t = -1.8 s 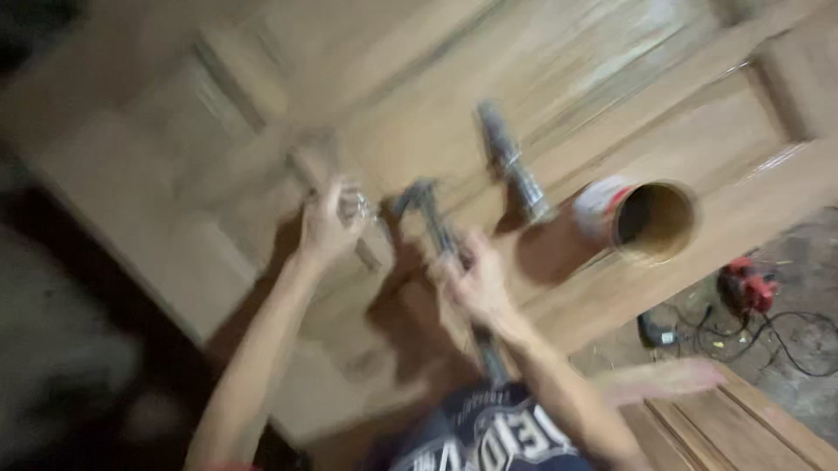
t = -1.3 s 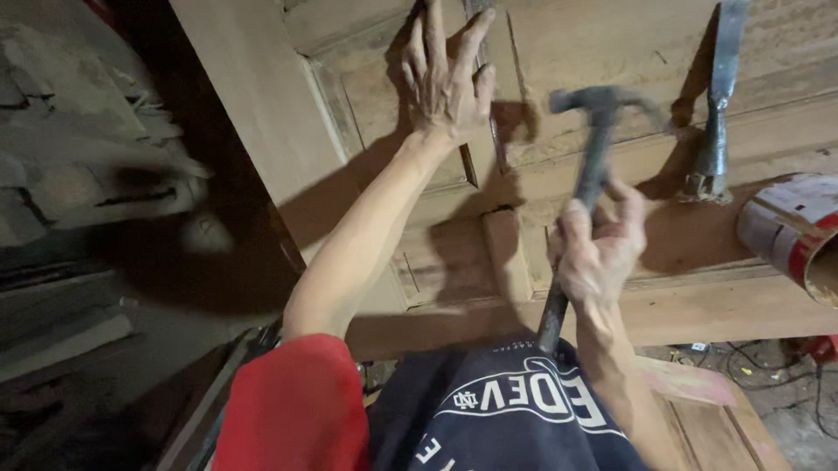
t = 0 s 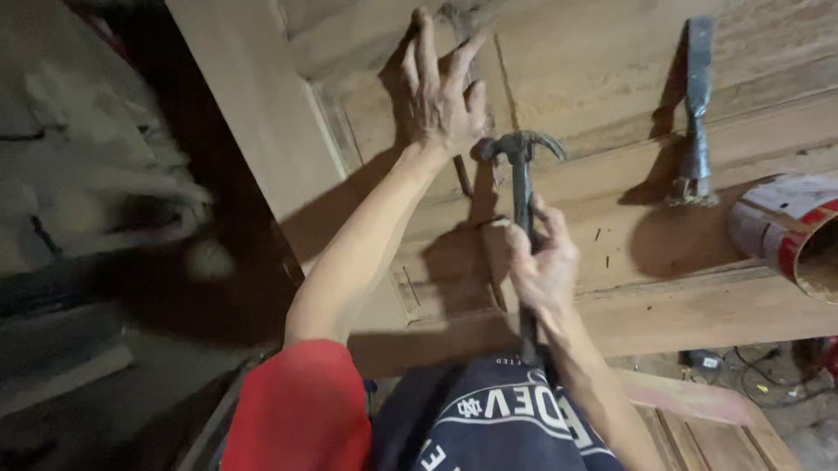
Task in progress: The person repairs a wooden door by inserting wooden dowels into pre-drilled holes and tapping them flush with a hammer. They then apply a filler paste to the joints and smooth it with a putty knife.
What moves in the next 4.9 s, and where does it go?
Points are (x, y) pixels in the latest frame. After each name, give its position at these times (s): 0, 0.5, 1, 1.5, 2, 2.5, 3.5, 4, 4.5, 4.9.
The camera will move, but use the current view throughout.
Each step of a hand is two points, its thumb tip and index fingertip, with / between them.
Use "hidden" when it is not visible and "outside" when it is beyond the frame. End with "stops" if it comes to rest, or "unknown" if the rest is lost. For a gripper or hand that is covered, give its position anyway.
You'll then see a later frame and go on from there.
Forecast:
claw hammer: (524, 217) (646, 185) (630, 188) (630, 188) (630, 188) (606, 228) (526, 150) (525, 151) (569, 130) (522, 156)
small nail: (597, 234) (597, 234) (597, 234) (602, 221) (544, 205) (469, 52) (489, 45) hidden hidden hidden
left hand: (478, 79)/(479, 32) (489, 73)/(476, 31) (513, 192)/(501, 158) (539, 220)/(534, 201) (533, 204)/(531, 188) (465, 58)/(467, 33) (474, 52)/(482, 33) (473, 36)/outside (463, 37)/outside (459, 31)/outside
right hand: (520, 222)/(537, 198) (629, 219)/(645, 206) (609, 229)/(619, 226) (587, 215)/(591, 215) (548, 213)/(552, 207) (597, 242)/(615, 229) (539, 158)/(559, 125) (540, 166)/(558, 136) (530, 158)/(557, 140) (512, 168)/(527, 144)

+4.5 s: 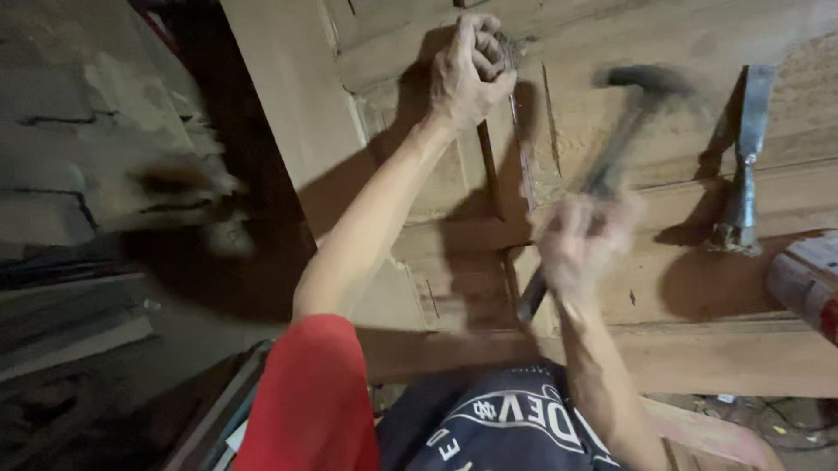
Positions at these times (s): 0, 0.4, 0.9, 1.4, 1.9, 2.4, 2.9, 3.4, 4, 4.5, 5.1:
claw hammer: (600, 173) (551, 192) (597, 222) (627, 183) (627, 183) (582, 208) (588, 168) (599, 126) (669, 124) (664, 136) (597, 224)
chisel with frayed handle: (746, 160) (746, 160) (746, 160) (746, 103) (607, 162) (463, 272) (397, 297) (490, 234) (757, 104) (781, 85) outside
left hand: (508, 80)/(489, 33) (504, 75)/(486, 35) (484, 72)/(467, 48) (586, 159)/(578, 152) (622, 162)/(652, 149) (497, 267)/(487, 254) (419, 285)/(410, 276) (508, 234)/(499, 221) (735, 134)/(750, 108) (753, 115)/(780, 97) (747, 25)/outside
right hand: (562, 197)/(590, 182) (543, 204)/(559, 182) (588, 227)/(601, 206) (715, 145)/(748, 139) (666, 211)/(713, 180) (562, 244)/(584, 239) (573, 223)/(604, 213) (600, 169)/(628, 158) (709, 129)/(723, 132) (710, 134)/(709, 142) (636, 222)/(642, 231)

